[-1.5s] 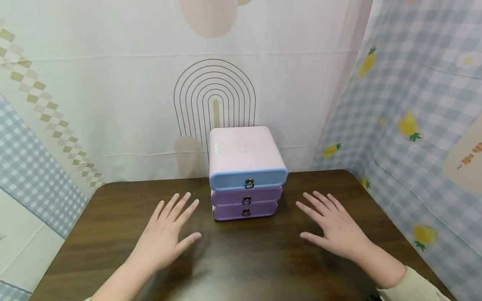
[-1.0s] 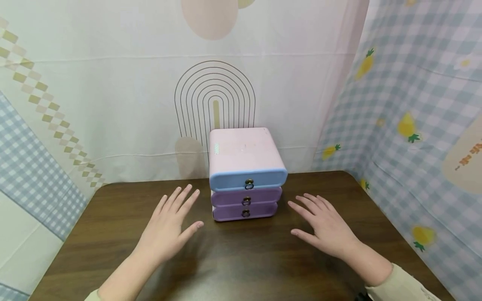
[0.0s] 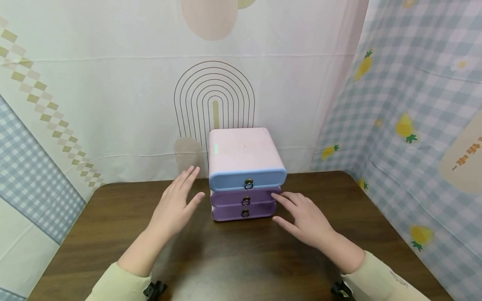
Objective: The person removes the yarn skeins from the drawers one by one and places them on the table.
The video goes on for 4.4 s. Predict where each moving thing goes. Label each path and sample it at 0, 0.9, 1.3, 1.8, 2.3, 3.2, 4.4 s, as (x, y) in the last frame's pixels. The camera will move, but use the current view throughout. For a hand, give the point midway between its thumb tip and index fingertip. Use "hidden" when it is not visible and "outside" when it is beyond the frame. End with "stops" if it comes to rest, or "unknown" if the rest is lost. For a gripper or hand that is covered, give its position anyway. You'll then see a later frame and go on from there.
blue plastic drawer with ring pull: (248, 180) (248, 180) (248, 180) (248, 180) (248, 180) (248, 180) (252, 196)
left hand: (203, 181) (209, 162) (215, 158) unknown
right hand: (274, 206) (258, 197) (256, 195) (251, 193) (249, 190) (249, 191) (255, 212)

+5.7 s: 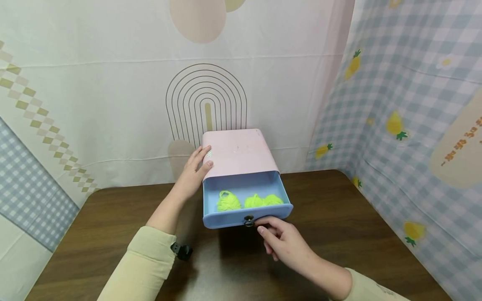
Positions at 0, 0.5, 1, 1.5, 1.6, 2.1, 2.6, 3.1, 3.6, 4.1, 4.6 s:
pair of neon green yarn skeins: (263, 201) (263, 201) (263, 201) (263, 201) (263, 201) (263, 201) (263, 201) (261, 201) (260, 200) (260, 195) (266, 184)
right hand: (257, 227) (268, 222) (278, 201) (276, 194) (275, 195) (269, 200) (267, 202) (269, 201) (267, 202) (267, 196) (273, 185)

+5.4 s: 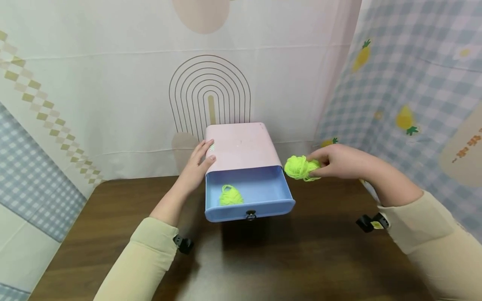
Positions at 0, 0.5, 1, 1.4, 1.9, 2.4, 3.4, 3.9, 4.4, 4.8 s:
pair of neon green yarn skeins: (302, 168) (306, 182) (302, 199) (303, 203) (301, 207) stops
right hand: (306, 172) (311, 184) (306, 200) (306, 203) (304, 202) (307, 197) (307, 178) (292, 174) (268, 178) (255, 183)

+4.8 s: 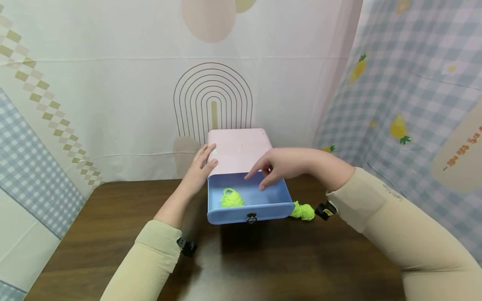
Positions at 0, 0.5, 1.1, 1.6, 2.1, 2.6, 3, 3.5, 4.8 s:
single neon green yarn skein: (232, 199) (232, 199) (232, 199) (229, 200) (230, 200) (232, 200) (234, 197) (241, 187) (303, 166)
right hand: (256, 185) (242, 194) (232, 200) (231, 203) (232, 204) (234, 203) (236, 200) (243, 188) (303, 167)

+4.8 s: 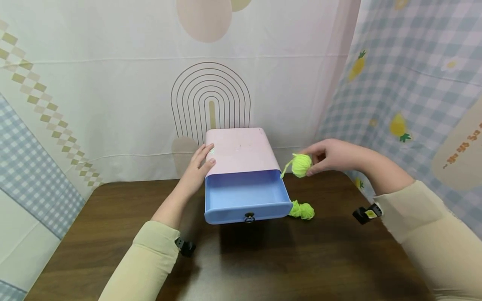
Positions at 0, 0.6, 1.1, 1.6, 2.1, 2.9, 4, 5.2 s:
single neon green yarn skein: (301, 166) (323, 184) (325, 206) (322, 211) stops
right hand: (301, 167) (324, 185) (325, 206) (322, 212) (323, 207) (324, 202) (300, 225) (264, 229)

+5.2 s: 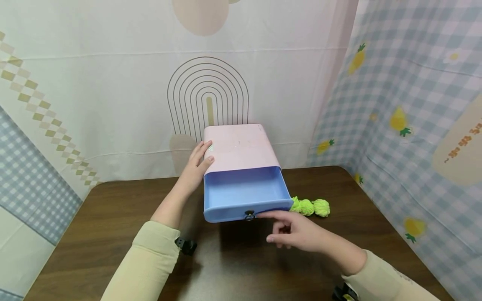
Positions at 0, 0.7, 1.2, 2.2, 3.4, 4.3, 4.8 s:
blue plastic drawer with ring pull: (246, 198) (246, 198) (247, 199) (245, 185) (241, 175) stops
right hand: (264, 227) (251, 226) (248, 223) (246, 201) (245, 193) (249, 203) (246, 203)

